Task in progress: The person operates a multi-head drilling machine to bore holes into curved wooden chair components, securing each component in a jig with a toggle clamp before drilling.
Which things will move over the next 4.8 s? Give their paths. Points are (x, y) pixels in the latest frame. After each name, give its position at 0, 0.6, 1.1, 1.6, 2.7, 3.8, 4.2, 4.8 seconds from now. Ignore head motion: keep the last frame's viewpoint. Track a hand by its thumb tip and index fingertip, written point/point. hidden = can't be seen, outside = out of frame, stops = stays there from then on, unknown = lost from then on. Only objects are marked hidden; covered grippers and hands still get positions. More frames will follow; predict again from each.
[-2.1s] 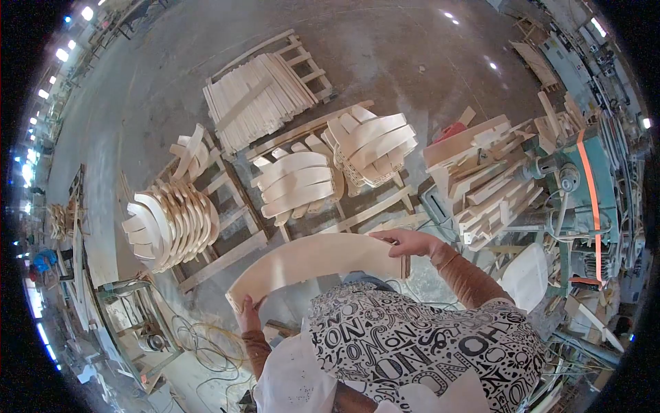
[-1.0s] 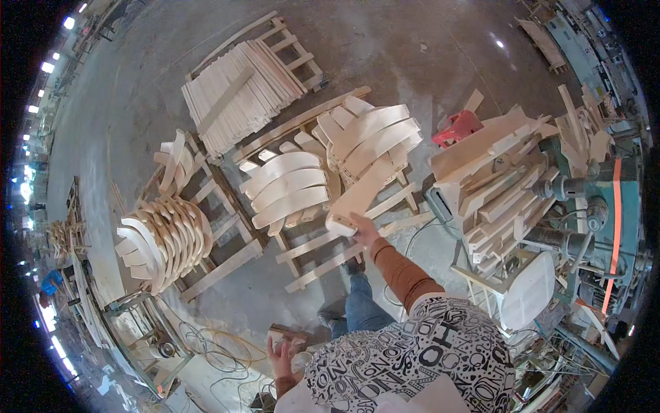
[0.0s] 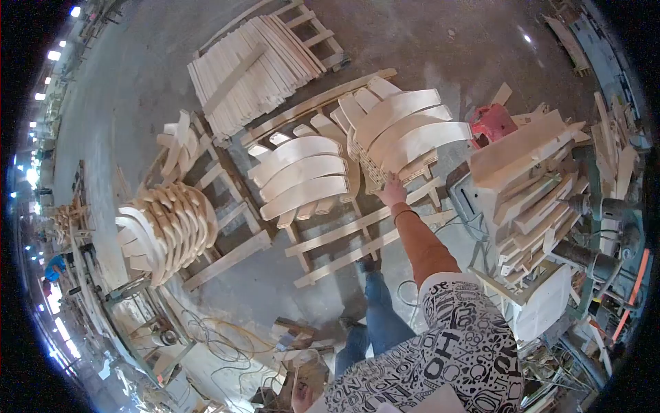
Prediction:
curved wooden chair backrest: (423, 139) (421, 142) (420, 144) (421, 155) (406, 127) (414, 144) stops
left hand: (299, 372)/(288, 363) (316, 356)/(308, 350) (319, 373)/(312, 367) (328, 367)/(321, 359) (394, 371)/(383, 367) (433, 382)/(421, 380) (419, 397)/(409, 393) outside
right hand: (375, 192)/(390, 171) (385, 171)/(385, 163) (378, 171)/(381, 160) (420, 249)/(426, 236) (395, 145)/(396, 142) (420, 227)/(423, 231) (425, 260)/(428, 261) (289, 364)/(291, 361)

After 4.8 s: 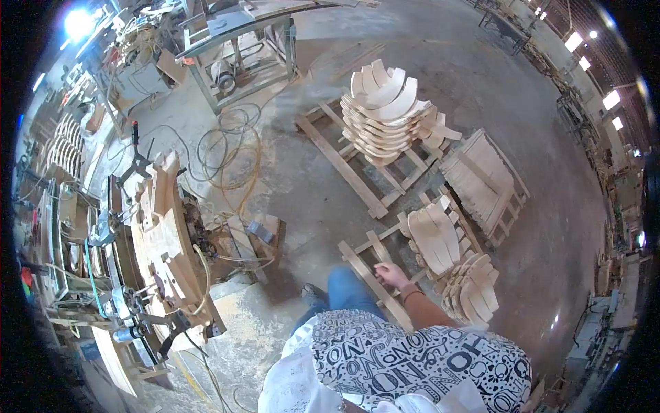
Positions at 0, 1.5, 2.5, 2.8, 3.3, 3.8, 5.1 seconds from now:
curved wooden chair backrest: (399, 103) (380, 84) (134, 123) (144, 149) (123, 249) (158, 230) (186, 238)
left hand: (279, 370)/(273, 361) (287, 224)/(283, 229) (167, 132)/(143, 138) (141, 215)/(116, 203) (159, 289)/(133, 283) (167, 286)/(146, 278) (174, 343)/(165, 341)
right hand: (377, 268)/(374, 268) (362, 96)/(364, 92) (240, 62)/(233, 57) (123, 139)/(116, 160) (95, 255)/(105, 266) (111, 242)/(120, 256) (156, 284)/(157, 280)

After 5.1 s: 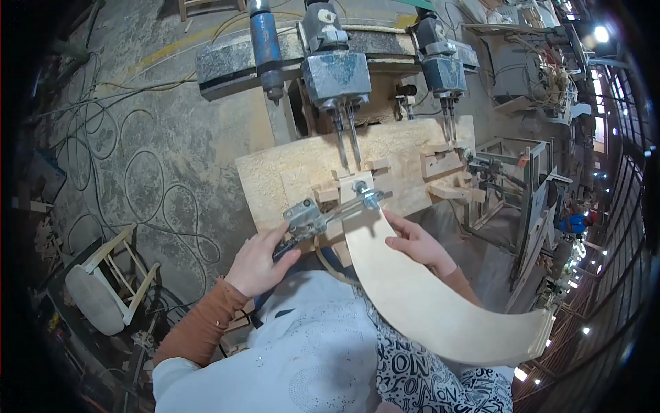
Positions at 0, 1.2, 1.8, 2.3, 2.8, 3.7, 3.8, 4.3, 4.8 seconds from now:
curved wooden chair backrest: (423, 305) (442, 279) (426, 324) (458, 262) (472, 275) (473, 296) (471, 302) (471, 302) (475, 313)
metal toggle clamp with black handle: (312, 224) (307, 206) (310, 212) (319, 203) (317, 203) (319, 206) (318, 204) stops
left hand: (288, 251)/(283, 218) (283, 229)/(286, 211) (292, 236)/(299, 210) (294, 230)/(303, 203) (290, 230)/(303, 203) stops
right hand: (387, 243)/(380, 213) (538, 252)/(527, 224) (545, 338)/(533, 319) (533, 336)/(529, 329) (534, 340)/(534, 324) (532, 337)/(532, 332) (533, 344)/(533, 333) (538, 351)/(535, 336) (544, 353)/(541, 335)

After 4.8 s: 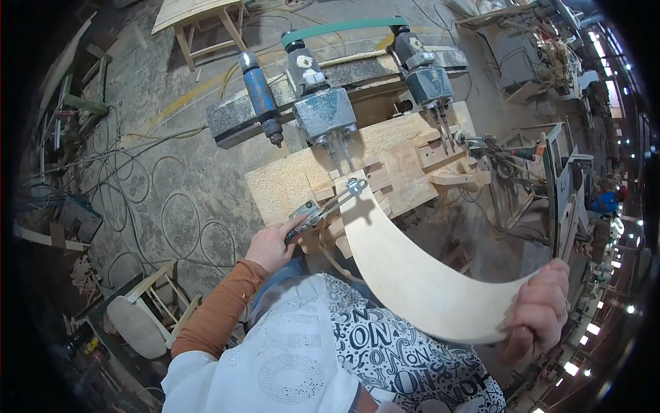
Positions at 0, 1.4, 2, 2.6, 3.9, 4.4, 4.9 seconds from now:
curved wooden chair backrest: (425, 287) (479, 351) (419, 310) (356, 349) (305, 373) (464, 348) (491, 347)
short flat wooden stick: hidden hidden hidden hidden (479, 180) (491, 127) (450, 127)
metal toggle clamp with black handle: (316, 216) (323, 241) stops
left hand: (297, 239)/(303, 218) (342, 341)/(363, 303) (406, 339)/(419, 286) (319, 364)/(350, 321) (271, 381)/(270, 354) (456, 359)/(439, 341) (485, 361)/(470, 354)
right hand: (514, 331)/(513, 312) (504, 352)/(555, 339) (476, 341)/(470, 325) (446, 288)/(442, 279) (512, 189)/(514, 182) (507, 127)/(505, 121) (466, 125)/(463, 121)

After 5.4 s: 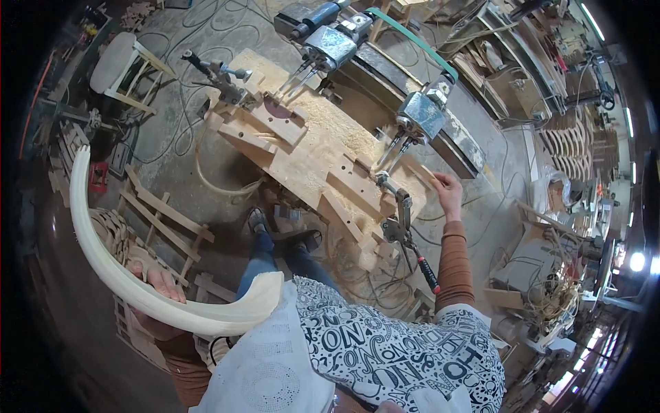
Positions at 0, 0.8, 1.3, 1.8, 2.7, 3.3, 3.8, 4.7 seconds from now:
curved wooden chair backrest: (155, 304) (143, 314) (111, 198) (145, 80) (273, 263) (201, 264) (192, 260) (187, 259)
short flat wooden stick: (421, 172) (444, 181) (454, 239) (339, 112) (239, 32) (275, 74) (286, 72) (287, 88)
left hand: (131, 300)/(141, 259) (125, 313)/(131, 281) (100, 196)/(117, 178) (120, 104)/(148, 86) (201, 29)/(208, 27) (257, 52)/(259, 51) (272, 58)/(277, 56) (271, 68)/(277, 66)
right hand: (431, 181)/(432, 176) (453, 203)/(455, 199) (460, 272)/(469, 262) (182, 140)/(175, 124) (216, 284)/(273, 284) (150, 258)/(201, 288) (143, 250)/(191, 281) (141, 243)/(188, 286)

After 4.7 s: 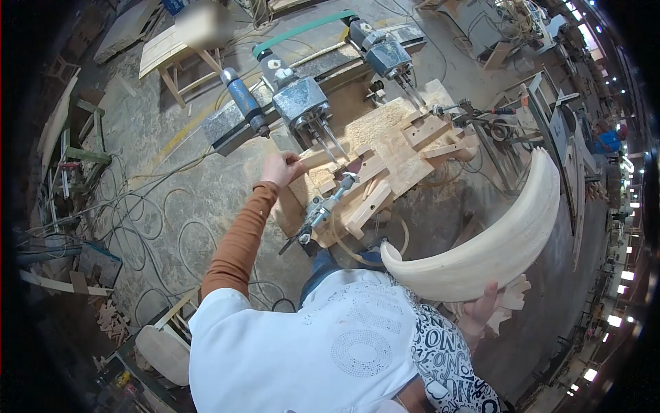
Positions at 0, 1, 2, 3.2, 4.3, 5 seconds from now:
curved wooden chair backrest: (497, 253) (517, 249) (555, 222) (532, 194) (511, 129) (503, 144)
short flat wooden stick: (322, 157) (338, 190) (382, 170) (389, 174) (389, 174) hidden
left hand: (301, 164)/(296, 159) (295, 233)/(291, 224) (363, 191)/(362, 188) (508, 203)/(500, 178) (451, 136)/(446, 137) (444, 133)/(440, 139)
right hand: (490, 285)/(504, 261) (515, 276)/(518, 253) (557, 245)/(553, 231) (528, 187)/(543, 176) (521, 135)/(538, 128) (526, 149)/(526, 142)

